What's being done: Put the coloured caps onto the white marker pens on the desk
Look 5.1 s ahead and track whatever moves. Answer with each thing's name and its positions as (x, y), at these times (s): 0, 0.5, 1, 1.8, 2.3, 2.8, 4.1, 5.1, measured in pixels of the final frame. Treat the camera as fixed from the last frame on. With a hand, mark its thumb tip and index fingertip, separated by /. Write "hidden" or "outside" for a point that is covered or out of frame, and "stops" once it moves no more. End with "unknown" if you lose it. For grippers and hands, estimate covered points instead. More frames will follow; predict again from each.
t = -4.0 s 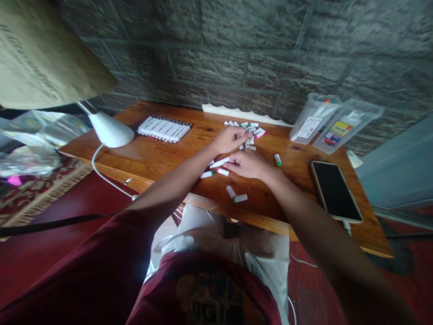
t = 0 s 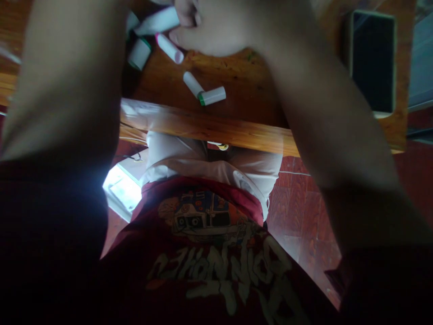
white marker pen: (161, 21) (157, 22) (154, 23) (160, 29) (162, 12) (158, 20) stops

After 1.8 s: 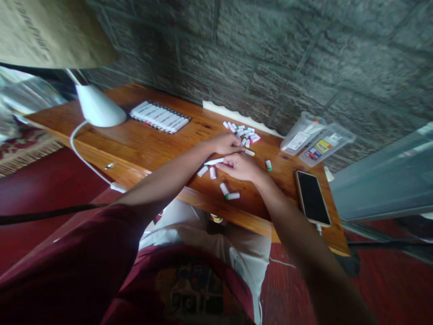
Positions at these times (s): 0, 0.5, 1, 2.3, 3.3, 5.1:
left hand: (244, 150)/(232, 152) (240, 149)/(232, 152) (241, 149)/(233, 152) (230, 153)/(235, 146) (229, 152)/(233, 147) unknown

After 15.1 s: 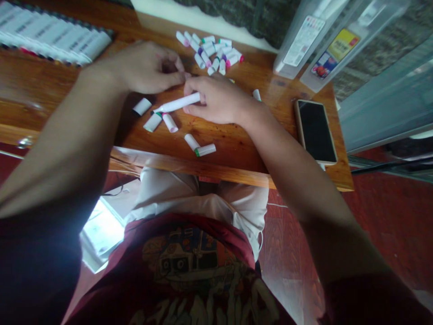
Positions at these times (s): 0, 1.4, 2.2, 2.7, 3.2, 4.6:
white marker pen: (179, 103) (177, 105) (173, 106) (187, 109) stops
left hand: (182, 79)/(183, 78) (187, 78)/(178, 85) (194, 65)/(179, 77) (193, 67)/(181, 79) (194, 67)/(182, 79) (191, 73)/(191, 71)
right hand: (187, 110)/(189, 102) (186, 112)/(187, 103) (182, 99)/(189, 105) (181, 80)/(195, 99) (186, 95)/(194, 103) (190, 95)/(193, 95)

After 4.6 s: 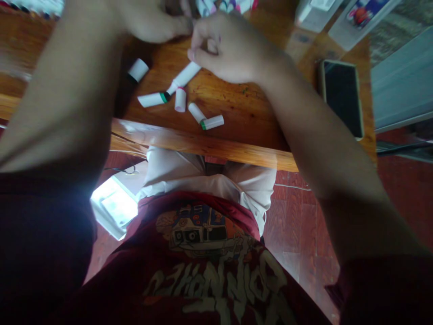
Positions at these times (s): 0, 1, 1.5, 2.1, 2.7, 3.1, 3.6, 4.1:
left hand: (191, 23)/(190, 22) (189, 30)/(189, 27) (195, 27)/(189, 36) (194, 23)/(187, 38) (194, 23)/(187, 38) (195, 23)/(188, 38) (195, 24)/(189, 38) (192, 28)/(190, 32)
right hand: (190, 51)/(195, 56) (190, 56)/(194, 59) (191, 59)/(196, 67) (188, 58)/(194, 68) (188, 58)/(194, 68) (188, 58)/(194, 68) (189, 58)/(196, 67) (189, 56)/(196, 62)

